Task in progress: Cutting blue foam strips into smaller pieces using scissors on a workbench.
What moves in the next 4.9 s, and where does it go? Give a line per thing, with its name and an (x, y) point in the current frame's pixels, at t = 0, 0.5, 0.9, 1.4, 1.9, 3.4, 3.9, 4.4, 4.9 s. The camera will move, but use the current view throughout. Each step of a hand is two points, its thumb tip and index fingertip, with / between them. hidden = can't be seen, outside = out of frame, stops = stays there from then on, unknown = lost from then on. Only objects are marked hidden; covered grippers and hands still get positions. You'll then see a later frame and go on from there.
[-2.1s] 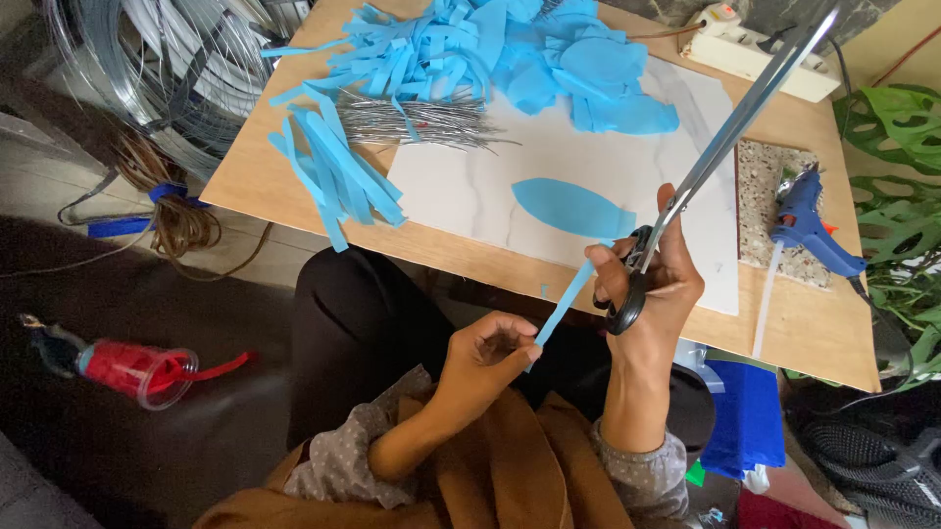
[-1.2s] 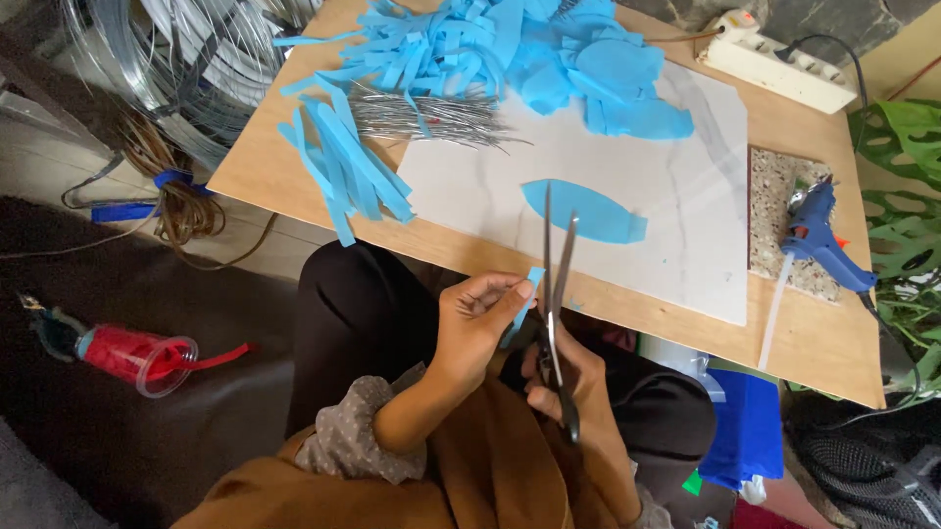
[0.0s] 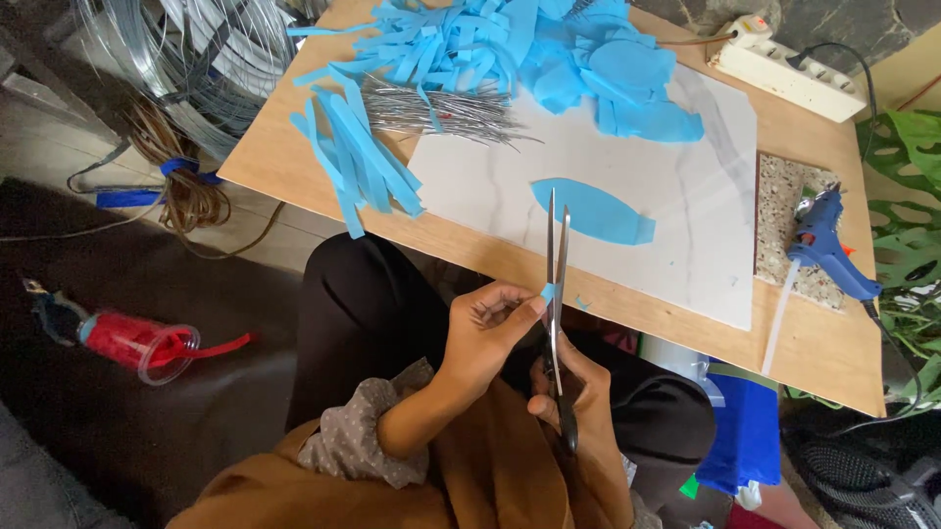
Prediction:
black-handled metal scissors: (554, 320) (553, 330) (548, 336) (542, 345) (565, 359) (587, 369) (594, 354) (603, 291) (575, 322)
blue foam strip: (545, 295) (528, 302) (496, 297) (489, 290) (439, 277) hidden hidden hidden hidden
blue foam strip: hidden hidden hidden hidden hidden hidden (467, 75) (551, 317) (547, 322)
left hand: (541, 302)/(541, 310) (531, 298)/(529, 305) (522, 293)/(517, 296) (520, 291)/(516, 290) (459, 269)/(455, 272) (433, 95)/(420, 71) (465, 105)/(461, 89) (565, 300)/(559, 294) (542, 281)/(539, 280)
right hand: (534, 401)/(536, 310) (535, 413)/(543, 322) (532, 424)/(538, 331) (529, 430)/(534, 340) (553, 433)/(553, 351) (563, 430)/(576, 360) (564, 409)/(585, 333) (544, 332)/(593, 278) (536, 395)/(564, 316)

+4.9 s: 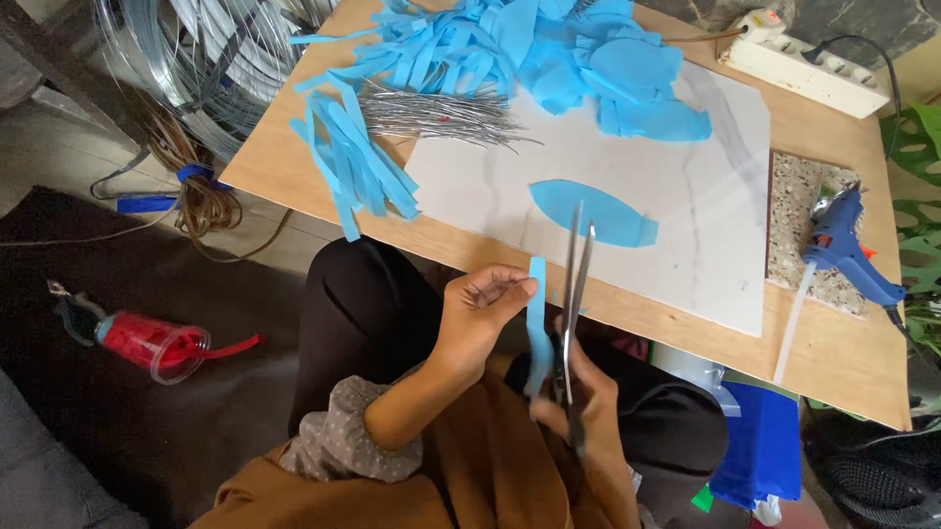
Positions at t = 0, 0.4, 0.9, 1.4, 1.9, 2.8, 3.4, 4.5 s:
black-handled metal scissors: (569, 326) (556, 339) (554, 334) (558, 337) (557, 347) (552, 361) (545, 370) (560, 286)
blue foam strip: (538, 326) (537, 328) (539, 323) (541, 321) (537, 313) (494, 305) (485, 300) (434, 385)
left hand: (533, 285)/(531, 283) (541, 311)/(540, 313) (542, 317)/(540, 321) (542, 318)/(540, 320) (534, 313)/(532, 316) (523, 303)/(517, 307) (507, 301)/(505, 299) (440, 358)/(445, 352)
right hand: (528, 401)/(559, 321) (543, 416)/(536, 332) (535, 412)/(525, 348) (535, 418)/(542, 334) (534, 423)/(545, 339) (528, 445)/(546, 356) (516, 446)/(534, 369) (531, 347)/(576, 276)

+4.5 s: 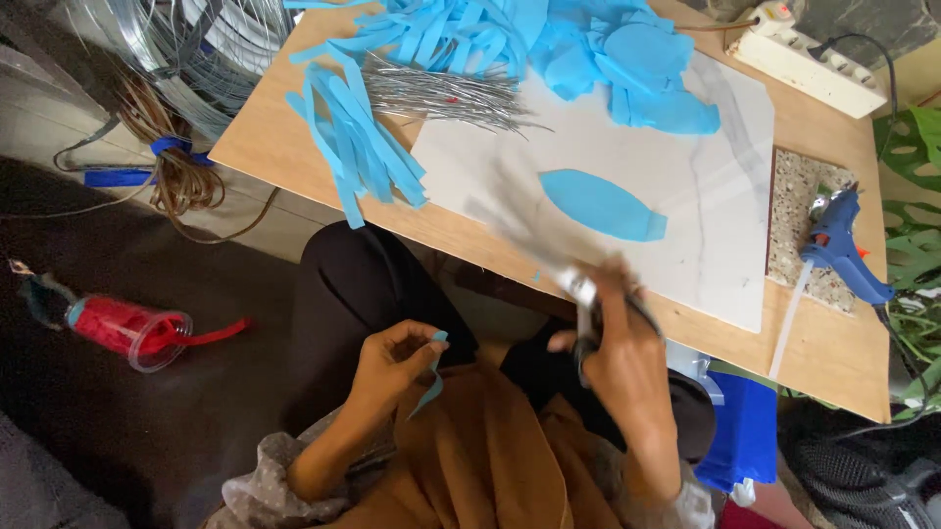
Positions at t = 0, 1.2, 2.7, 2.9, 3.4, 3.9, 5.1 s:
black-handled metal scissors: (570, 279) (640, 359) (656, 351) (666, 334) (618, 330) (609, 327) (604, 335)
blue foam strip: hidden hidden hidden (652, 131) (593, 324) (595, 316) (601, 301)
left hand: (441, 348)/(445, 342) (364, 69)/(328, 6) unknown
right hand: (538, 340)/(588, 269) (591, 399)/(640, 346) (618, 420)/(647, 332) (644, 422)/(639, 312) (619, 433)/(583, 382) (603, 420)/(581, 382) (587, 424)/(578, 326)

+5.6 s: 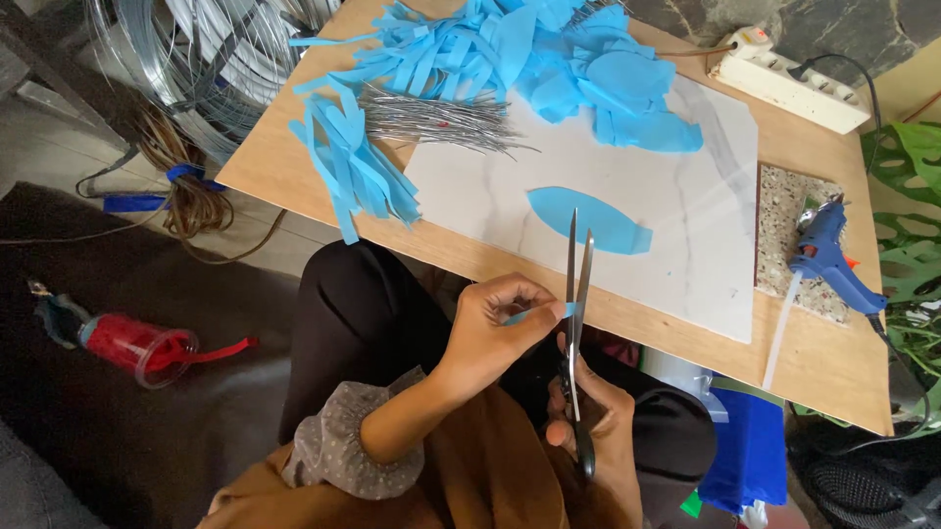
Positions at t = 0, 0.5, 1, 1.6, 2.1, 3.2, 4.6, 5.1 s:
black-handled metal scissors: (572, 347) (568, 354) (566, 357) (562, 365) (581, 376) (586, 382) (603, 382) (580, 348)
blue foam strip: (544, 312) (524, 302) (525, 289) (512, 284) (463, 277) hidden hidden hidden
left hand: (561, 307)/(554, 316) (557, 303)/(552, 300) (548, 293)/(536, 271) (529, 287)/(524, 272) (460, 293)/(447, 279) (441, 52)/(448, 39) (500, 25)/(512, 7) (569, 296)/(566, 306)
right hand: (550, 432)/(563, 335) (553, 440)/(559, 344) (549, 442)/(558, 347) (539, 445)/(554, 354) (561, 455)/(570, 363) (565, 449)/(577, 373) (579, 462)/(590, 365) (572, 441)/(562, 332)

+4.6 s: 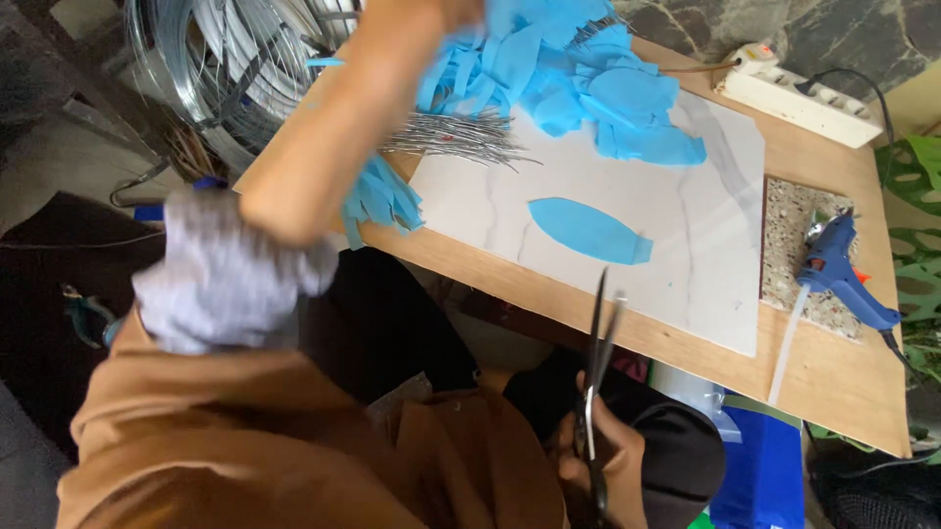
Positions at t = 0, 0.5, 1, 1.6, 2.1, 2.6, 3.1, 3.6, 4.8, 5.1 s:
black-handled metal scissors: (591, 391) (562, 353) (555, 348) (553, 350) (553, 356) (553, 365) (548, 371) (544, 380) (537, 398) (533, 401)
blue foam strip: hidden (543, 323) (538, 336) (538, 338) (541, 319) (519, 320) (490, 310) (487, 302) (475, 313) (478, 332)
left hand: (480, 43)/(491, 26) (551, 301)/(548, 311) (546, 318)/(540, 327) (545, 321)/(541, 329) (539, 317)/(533, 326) (528, 313)/(523, 323) (516, 305)/(511, 314) (512, 300)/(502, 286) (495, 314)/(492, 291) (484, 327)/(487, 292)
right hand: (562, 469)/(580, 374) (547, 444)/(548, 339) (535, 435)/(531, 348) (531, 433)/(530, 353) (530, 437)/(547, 348) (527, 449)/(547, 358) (522, 455)/(540, 367) (521, 464)/(535, 377) (517, 482)/(531, 392) (525, 492)/(526, 397)

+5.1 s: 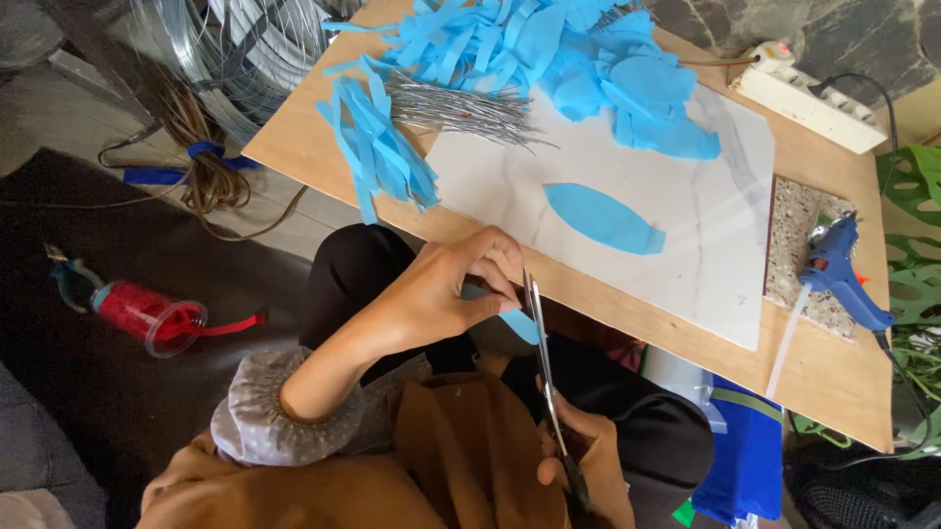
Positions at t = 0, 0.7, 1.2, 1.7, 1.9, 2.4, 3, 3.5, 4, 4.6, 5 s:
black-handled metal scissors: (547, 385) (543, 386) (549, 389) (573, 389) (572, 388) (569, 397) (583, 405) (582, 392) (630, 373) (590, 344) (592, 337)
blue foam strip: (507, 313) (505, 329) (502, 321) (425, 206) (392, 147) hidden hidden hidden hidden hidden hidden
blue foam strip: hidden hidden hidden hidden hidden hidden hidden hidden (652, 57) (578, 315) (577, 325)
left hand: (513, 309)/(519, 273) (511, 324)/(541, 245) (496, 316)/(514, 269) (411, 196)/(427, 180) (374, 113)/(383, 91) (393, 61)/(403, 12) (586, 26)/(606, 13) (612, 21)/(621, 16) (638, 91)/(632, 100) (584, 305)/(579, 313) (584, 312)/(579, 320)
right hand: (540, 473)/(538, 381) (546, 481)/(530, 385) (544, 474)/(537, 384) (554, 459)/(565, 378) (550, 452)/(564, 379) (548, 464)/(561, 387) (560, 466)/(573, 398) (560, 459)/(575, 385) (597, 446)/(616, 351) (572, 428)/(574, 330) (571, 422)/(564, 334)

